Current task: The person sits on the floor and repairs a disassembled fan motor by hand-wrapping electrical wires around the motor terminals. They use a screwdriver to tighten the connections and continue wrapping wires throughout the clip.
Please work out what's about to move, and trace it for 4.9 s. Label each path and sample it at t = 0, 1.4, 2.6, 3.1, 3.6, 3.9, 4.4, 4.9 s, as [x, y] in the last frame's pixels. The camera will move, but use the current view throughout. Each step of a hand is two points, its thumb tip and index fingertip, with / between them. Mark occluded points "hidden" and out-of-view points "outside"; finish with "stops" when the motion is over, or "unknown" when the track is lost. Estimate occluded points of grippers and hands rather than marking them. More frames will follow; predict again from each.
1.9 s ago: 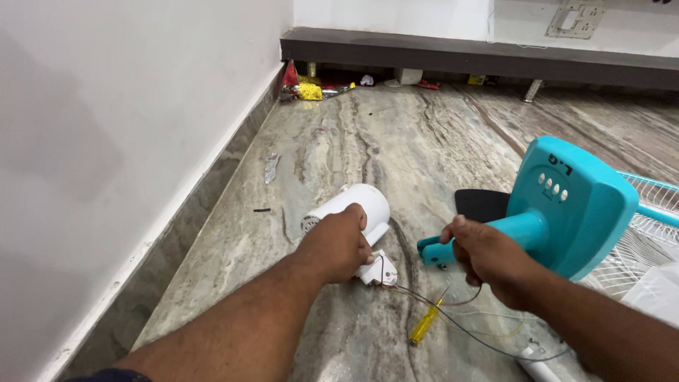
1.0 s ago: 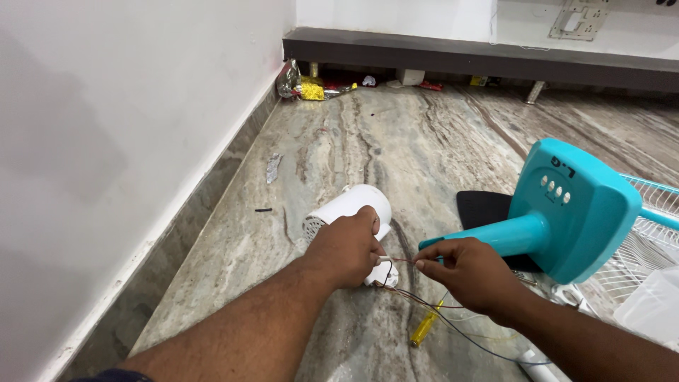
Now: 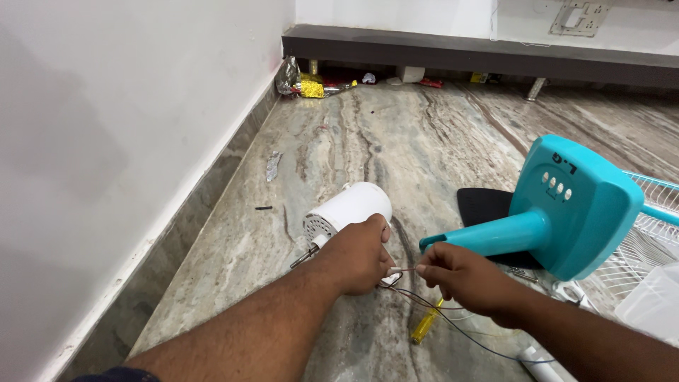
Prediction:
white wire sleeve tube: [395, 270] [390, 262] [367, 237] [357, 239] [350, 217] [336, 211] [335, 218] [342, 221]
thin red wire: [410, 268] [413, 271] [409, 279] [418, 298] [417, 299] [425, 295] [420, 294] [414, 296]
left hand: [388, 268]/[382, 241] [389, 275]/[379, 245] [297, 142]/[303, 153] [332, 182]/[295, 172] [363, 221]/[366, 222] [359, 221]/[360, 223] [357, 224]/[356, 226] [378, 242]/[375, 234]
right hand: [419, 270]/[421, 281] [425, 276]/[429, 282] [439, 262]/[438, 271] [437, 264]/[434, 273] [425, 270]/[418, 272] [428, 264]/[423, 272] [421, 273]/[416, 277] [416, 280]/[412, 285]

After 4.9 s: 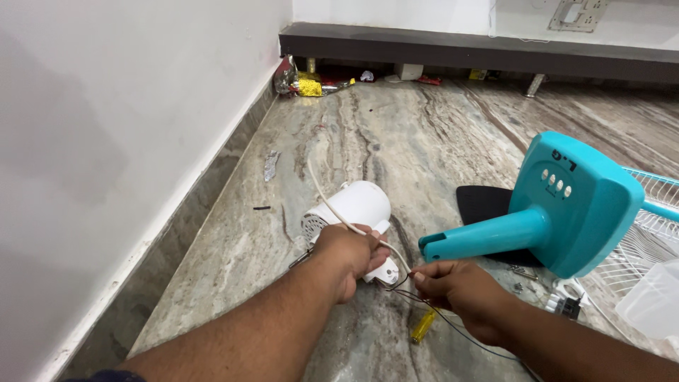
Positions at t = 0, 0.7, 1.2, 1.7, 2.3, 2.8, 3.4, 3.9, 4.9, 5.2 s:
thin red wire: [414, 295] [417, 267] [411, 267] [407, 269] [405, 259] [407, 261] [410, 266] hidden hidden hidden
left hand: [378, 241]/[375, 233] [366, 236]/[365, 228] [365, 232]/[360, 225] [390, 253]/[382, 245] [387, 249]/[383, 245] [388, 250]/[385, 245] [393, 251]/[384, 245] [396, 253]/[387, 247] [395, 265]/[386, 250] [394, 265]/[385, 248]
right hand: [416, 278]/[412, 283] [425, 278]/[422, 280] [416, 272]/[413, 275] [416, 270]/[414, 275] [411, 269]/[408, 266] [412, 274]/[409, 271] [413, 277]/[413, 278] [410, 279]/[412, 279] [408, 277]/[412, 283] [409, 285]/[408, 284]

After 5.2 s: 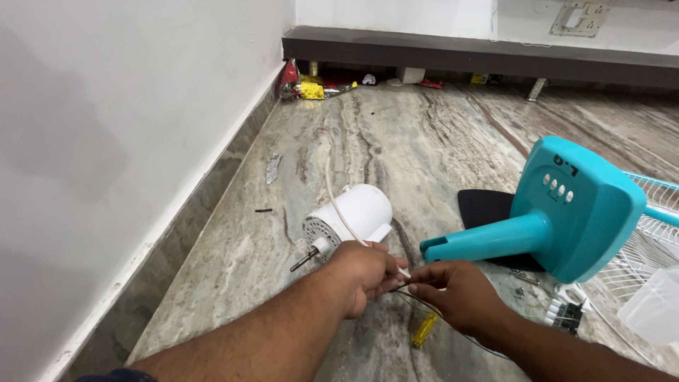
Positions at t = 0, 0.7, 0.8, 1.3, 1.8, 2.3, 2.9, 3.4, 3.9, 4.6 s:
white wire sleeve tube: [344, 220] [360, 205] [355, 207] [350, 211] [349, 219] [355, 226] [354, 224] [353, 265] [351, 250] [350, 241]
left hand: [394, 270]/[385, 253] [397, 271]/[388, 252] [396, 268]/[387, 251] [390, 263]/[381, 250] [396, 273]/[390, 261] [385, 261]/[383, 252] [378, 269]/[380, 255] [334, 178]/[329, 183] [311, 174]/[320, 173] [293, 176]/[306, 180]
right hand: [409, 290]/[408, 289] [400, 281]/[399, 292] [402, 285]/[397, 293] [401, 289]/[393, 296] [399, 296]/[395, 304] [402, 295]/[402, 306] [397, 293]/[399, 296] [406, 309]/[414, 315] [409, 308]/[415, 314] [413, 302]/[419, 305]

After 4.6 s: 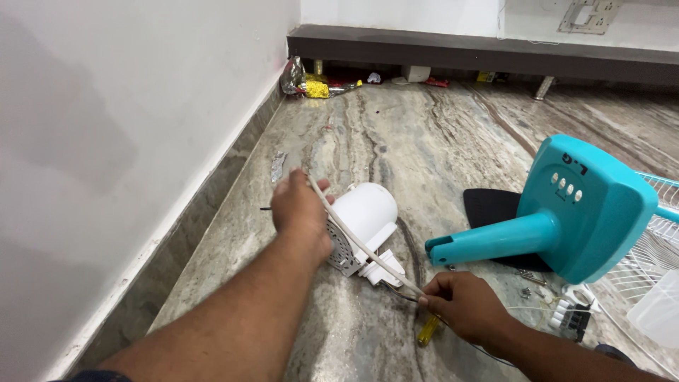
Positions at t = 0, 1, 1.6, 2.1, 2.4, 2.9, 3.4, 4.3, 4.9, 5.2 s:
white wire sleeve tube: [356, 241] [351, 209] [357, 202] [353, 212] [358, 210] [361, 215] [356, 226] [344, 277] [349, 250] [346, 263]
left hand: [300, 176]/[312, 179] [379, 234]/[376, 233] [393, 257]/[383, 243] [392, 256]/[381, 245] [395, 263]/[382, 249] [395, 274]/[379, 258] [396, 279]/[381, 278] [309, 172]/[318, 174] [275, 180]/[279, 176] [296, 191]/[306, 186]
right hand: [420, 302]/[426, 306] [400, 284]/[395, 293] [403, 277]/[398, 286] [393, 290]/[396, 293] [395, 289]/[399, 298] [395, 290]/[401, 298] [398, 302]/[402, 302] [391, 323]/[394, 293] [403, 305]/[411, 302] [410, 316]/[411, 308]

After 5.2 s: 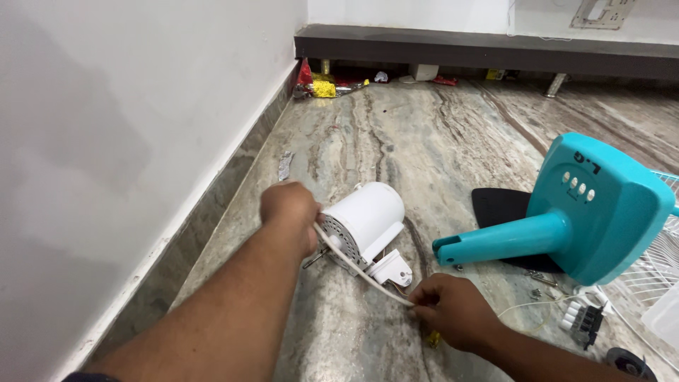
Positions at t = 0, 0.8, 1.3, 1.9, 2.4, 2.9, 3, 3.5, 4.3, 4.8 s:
white wire sleeve tube: [348, 261] [372, 342] [344, 352] [357, 290] [375, 282] [357, 311] [353, 308] [388, 293] [391, 300] [354, 328]
thin dark blue wire: hidden [440, 352] [419, 353] [444, 280] [459, 317] [466, 328] [468, 330] [466, 345] [464, 362] [454, 342]
left hand: [298, 190]/[308, 185] [395, 291]/[368, 304] [366, 328]/[356, 303] [339, 294]/[343, 282] [375, 284]/[364, 267] [388, 287]/[374, 257] [388, 284]/[375, 260] [389, 292]/[377, 271] [390, 302]/[379, 278] [384, 307]/[381, 282]
right hand: [413, 314]/[414, 306] [468, 302]/[484, 308] [462, 372]/[466, 363] [495, 275]/[497, 282] [459, 278]/[454, 270] [442, 275]/[439, 288] [442, 282]/[439, 290] [444, 279]/[439, 289] [427, 295]/[426, 305] [418, 298]/[416, 294]

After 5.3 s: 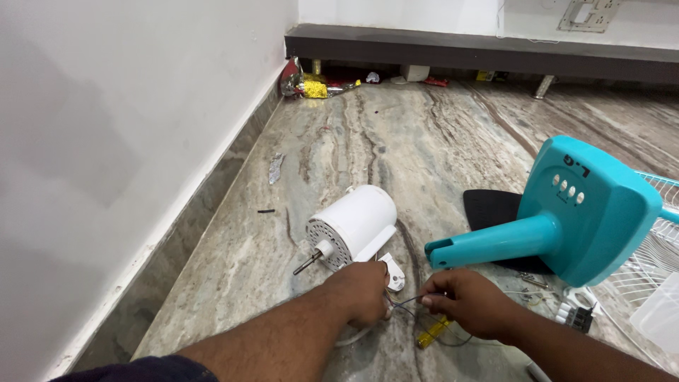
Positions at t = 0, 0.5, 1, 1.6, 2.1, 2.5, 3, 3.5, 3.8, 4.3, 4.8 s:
white wire sleeve tube: [355, 337] [359, 341] [367, 345] [368, 348] [373, 354] [377, 360] [370, 349] [361, 275] [369, 224] [380, 223] [359, 232]
thin dark blue wire: [454, 345] [448, 343] [443, 337] [412, 300] [416, 308] [417, 307] [403, 299] [390, 291] [395, 289] [400, 294] [405, 300]
left hand: [387, 319]/[376, 287] [391, 316]/[378, 287] [394, 315]/[382, 285] [397, 314]/[384, 282] [398, 315]/[385, 284] [397, 310]/[387, 282] [392, 277]/[390, 267] [361, 187]/[359, 184] [324, 135]/[331, 152] [406, 262]/[398, 261] [387, 256]/[390, 258]
right hand: [423, 299]/[422, 306] [415, 297]/[419, 305] [421, 300]/[419, 297] [420, 300]/[421, 299] [420, 297]/[417, 297] [413, 295]/[415, 294] [403, 307]/[396, 280] [404, 309]/[397, 296] [409, 287]/[405, 292] [405, 289]/[404, 304] [411, 301]/[410, 307]

